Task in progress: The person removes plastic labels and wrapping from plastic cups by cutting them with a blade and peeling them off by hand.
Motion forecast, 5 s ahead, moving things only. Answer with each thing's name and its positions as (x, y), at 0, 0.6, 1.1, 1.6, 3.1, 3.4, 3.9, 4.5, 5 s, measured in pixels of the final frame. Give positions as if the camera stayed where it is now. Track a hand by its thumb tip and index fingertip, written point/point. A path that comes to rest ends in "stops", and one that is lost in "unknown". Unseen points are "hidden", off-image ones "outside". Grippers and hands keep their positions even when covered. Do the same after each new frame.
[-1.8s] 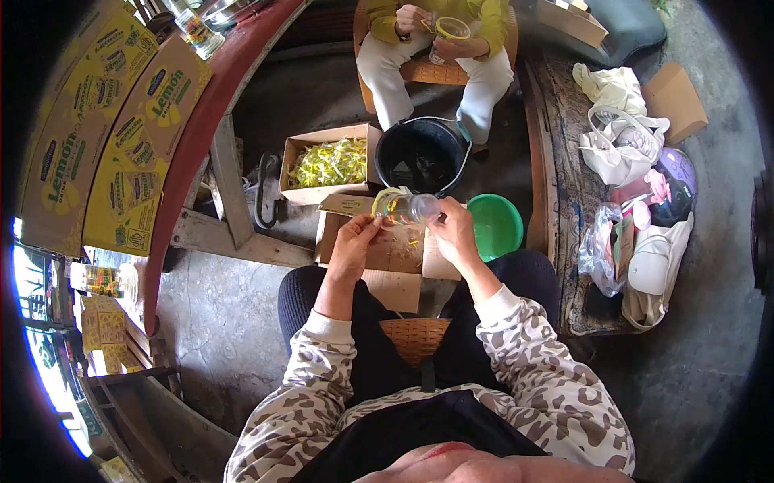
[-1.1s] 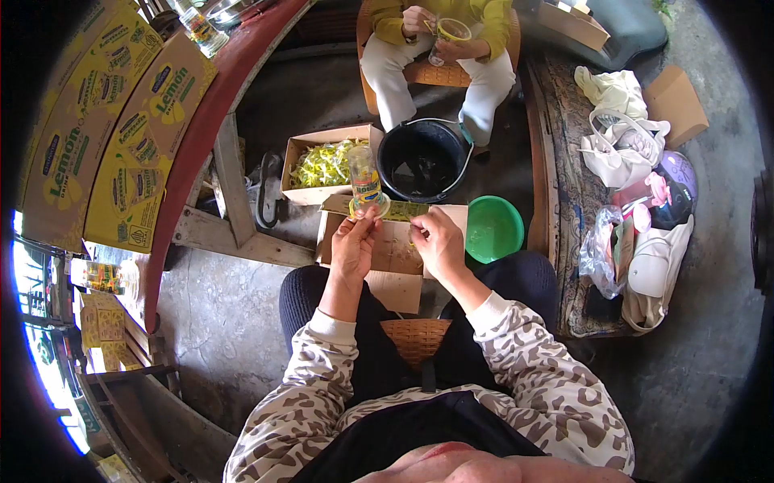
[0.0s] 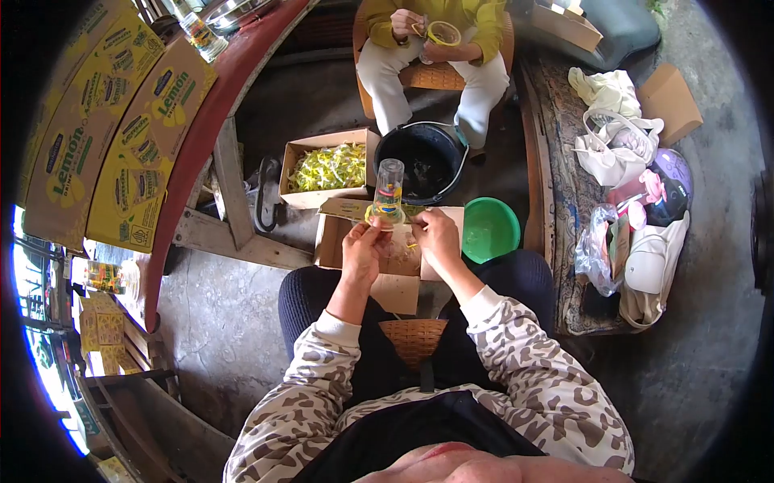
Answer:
clear printed plastic cup: (388, 193) (397, 233) (394, 232) (393, 236) (392, 240) (402, 249) (393, 242) (406, 255) (396, 250)
thin metal blade: (408, 220) (417, 189) (400, 221) (398, 222) (397, 222) (401, 218) (395, 228) stops
left hand: (375, 218)/(378, 220) (381, 220)/(375, 219) (386, 227)/(383, 221) (385, 231)/(383, 226) (388, 235)/(388, 231) (393, 240)/(392, 233) (385, 231)/(381, 230) (398, 245)/(397, 243) (386, 236)/(383, 237)
right hand: (415, 227)/(416, 223) (434, 205)/(436, 202) (411, 229)/(409, 222) (406, 237)/(403, 226) (406, 238)/(405, 234) (410, 231)/(414, 229) (408, 242)/(409, 238) (407, 236)/(409, 232) (409, 242)/(411, 238)

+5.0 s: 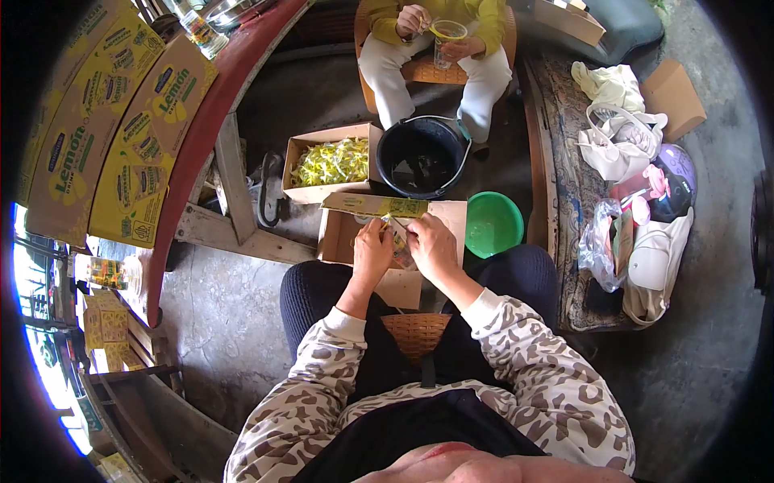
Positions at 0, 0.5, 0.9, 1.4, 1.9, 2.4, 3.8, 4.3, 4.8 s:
clear printed plastic cup: (398, 244) (397, 239) (399, 245) (397, 244) (404, 249) (377, 216) (369, 215) (368, 230) (382, 237)
thin metal blade: (399, 223) (399, 221) (399, 220) (400, 223) (408, 213) (474, 185) (487, 228) (460, 201) (395, 207)
left hand: (388, 230)/(384, 230) (389, 226)/(387, 228) (391, 229)/(386, 232) (389, 227)/(385, 230) (397, 233)/(394, 229) (358, 193)/(362, 198) (359, 197)/(357, 198) (362, 207)/(360, 205) (381, 225)/(383, 221)
right hand: (411, 235)/(413, 232) (410, 236)/(410, 231) (412, 232)/(413, 227) (408, 234)/(411, 231) (418, 224)/(417, 221) (470, 194)/(471, 193) (485, 236)/(486, 238) (461, 208)/(464, 208) (412, 217)/(411, 214)

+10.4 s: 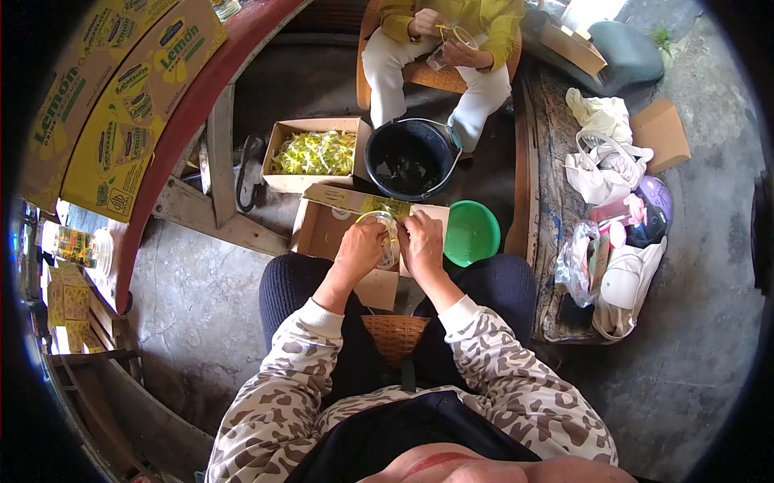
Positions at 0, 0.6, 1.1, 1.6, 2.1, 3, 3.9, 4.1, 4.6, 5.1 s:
clear printed plastic cup: (385, 240) (389, 242) (386, 241) (381, 222) (393, 236) (371, 208) (399, 229) (393, 228) (391, 233) (399, 220)
thin metal blade: (397, 217) (399, 224) (396, 219) (402, 220) (402, 205) (401, 212) (421, 192) (406, 202) (396, 213) (420, 195)
left hand: (384, 236)/(383, 231) (383, 233)/(385, 226) (382, 234)/(385, 230) (388, 228)/(385, 218) (402, 235)/(397, 228) (348, 195)/(363, 193) (380, 208)/(381, 207) (385, 212)/(381, 211) (386, 218)/(384, 217) (368, 203)/(381, 201)
right hand: (402, 229)/(403, 226) (402, 228)/(403, 225) (403, 231)/(402, 226) (412, 223)/(412, 220) (411, 223)/(411, 217) (411, 223)/(414, 220) (432, 207)/(433, 202) (420, 214)/(421, 210) (406, 228)/(405, 221) (425, 209)/(426, 206)

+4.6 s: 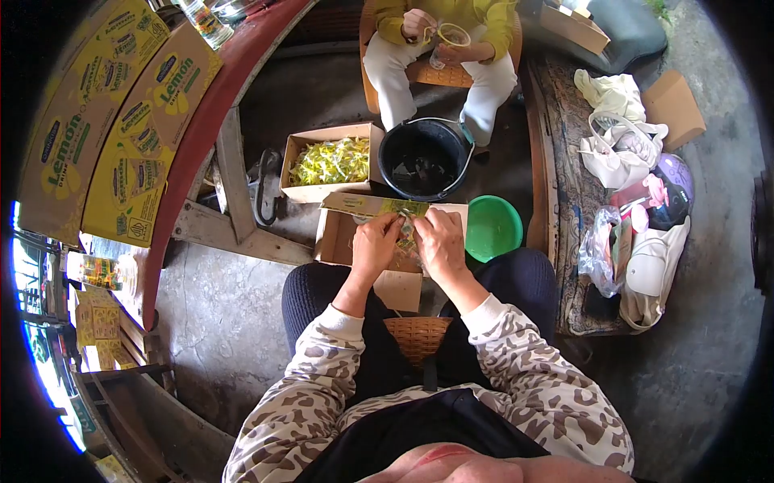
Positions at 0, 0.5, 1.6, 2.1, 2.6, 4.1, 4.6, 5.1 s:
clear printed plastic cup: (405, 237) (412, 222) (398, 184) (384, 177) (405, 193) hidden (70, 260) (94, 264)
thin metal blade: (408, 216) (432, 196) (418, 202) (412, 206) (419, 220) (424, 199) (423, 198) (411, 211)
left hand: (399, 222)/(398, 221) (380, 208)/(393, 205) (378, 209)/(380, 209) (379, 211)/(381, 208) (383, 212)/(388, 214) (61, 303)/(47, 306) (88, 280)/(79, 279) (117, 268)/(103, 280)
right hand: (418, 231)/(417, 224) (437, 210)/(439, 206) (423, 216)/(426, 212) (425, 222)/(426, 217) (426, 222)/(428, 218) (433, 213)/(436, 207) (434, 212)/(437, 205) (423, 224)/(426, 218)

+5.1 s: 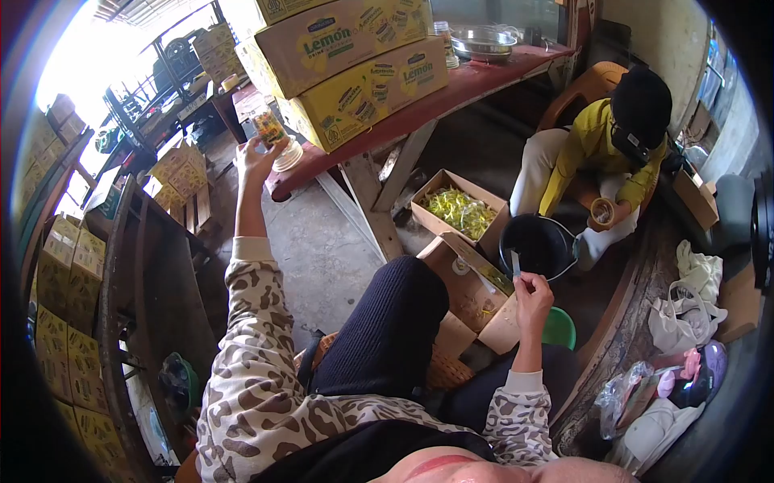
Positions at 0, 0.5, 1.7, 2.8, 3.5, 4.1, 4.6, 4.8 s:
thin metal blade: (515, 264) (508, 263) (530, 272) (525, 275) (556, 262) (530, 261) (519, 261) (517, 262)
plastic cup with yellow lid: (461, 266) (461, 266) hidden (468, 284) (499, 241) (495, 252) (497, 259) (497, 259)
left hand: (286, 142)/(261, 140) (288, 149)/(267, 151) (442, 284)/(441, 282) (469, 277)/(467, 268) (467, 259)/(491, 245) (485, 269)/(490, 240) (488, 269)/(493, 250) (489, 268)/(492, 249)
right hand: (518, 278)/(522, 276) (510, 276)/(514, 274) (533, 286)/(535, 285) (528, 287)/(531, 283) (556, 276)/(560, 274) (541, 276)/(541, 268) (527, 279)/(526, 267) (526, 278)/(525, 267)

